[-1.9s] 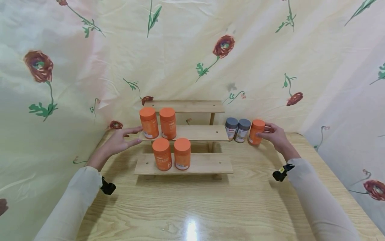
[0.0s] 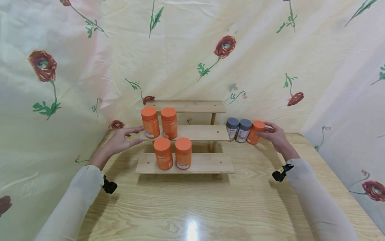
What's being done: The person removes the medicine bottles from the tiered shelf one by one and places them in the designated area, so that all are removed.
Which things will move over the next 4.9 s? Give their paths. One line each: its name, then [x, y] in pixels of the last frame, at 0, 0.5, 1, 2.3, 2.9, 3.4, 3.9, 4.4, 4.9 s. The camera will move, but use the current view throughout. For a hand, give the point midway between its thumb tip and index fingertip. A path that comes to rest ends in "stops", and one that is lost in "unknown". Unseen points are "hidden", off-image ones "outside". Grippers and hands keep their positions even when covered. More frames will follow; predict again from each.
right hand: [265, 128] [271, 122] [264, 113] [199, 115] [187, 117] [180, 120] [178, 123] [178, 124] [181, 123]

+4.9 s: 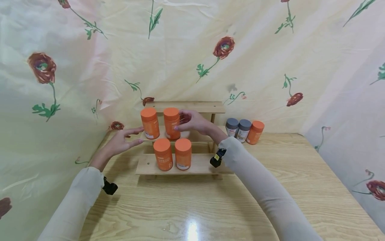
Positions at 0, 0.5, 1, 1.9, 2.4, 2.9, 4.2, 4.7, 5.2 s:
orange medicine bottle: [172, 124] [183, 122] [198, 120] [233, 119] [252, 116] [268, 117] [276, 126] [274, 128] [272, 131]
right hand: [181, 124] [191, 121] [205, 118] [241, 116] [260, 116] [276, 117] [283, 126] [281, 128] [280, 132]

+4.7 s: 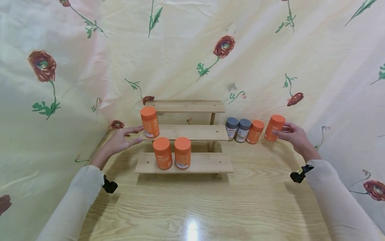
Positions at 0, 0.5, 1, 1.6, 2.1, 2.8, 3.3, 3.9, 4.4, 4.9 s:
orange medicine bottle: [274, 128] [272, 131] [269, 133] stops
right hand: [281, 128] [280, 131] [277, 132] [275, 133] [274, 133] [279, 131] [283, 124] [267, 113] [233, 107] [201, 108]

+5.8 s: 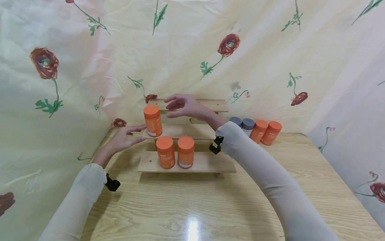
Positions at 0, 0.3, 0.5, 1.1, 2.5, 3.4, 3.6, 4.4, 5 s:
orange medicine bottle: [153, 120] [153, 120] [153, 120] [153, 121] [164, 121] [177, 119] [182, 119] [212, 120] [232, 121]
right hand: [172, 109] [166, 111] [162, 114] [160, 115] [171, 116] [184, 113] [189, 112] [222, 112] [242, 115]

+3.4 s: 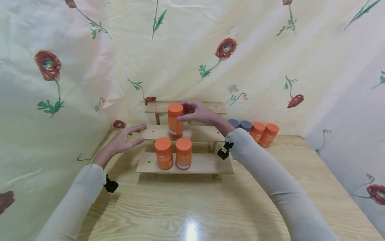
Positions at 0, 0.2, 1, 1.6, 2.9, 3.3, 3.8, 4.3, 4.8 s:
orange medicine bottle: [176, 120] [180, 121] [210, 121] [230, 122] [242, 134] [240, 136] [238, 138] [236, 139] [235, 139]
right hand: [182, 114] [187, 114] [219, 114] [239, 117] [252, 130] [248, 133] [247, 134] [245, 135] [244, 136]

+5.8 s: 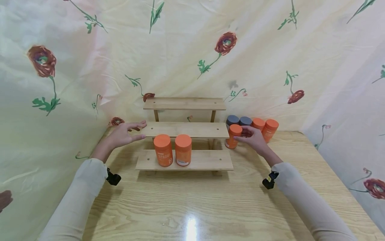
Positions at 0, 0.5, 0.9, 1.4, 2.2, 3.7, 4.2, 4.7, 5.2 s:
orange medicine bottle: [183, 150] [183, 150] [183, 150] [183, 150] [183, 150] [183, 150] [183, 150] [186, 151] [195, 149]
right hand: [242, 133] [244, 131] [248, 126] [247, 118] [213, 129] [189, 144] [189, 144] [191, 145] [201, 141]

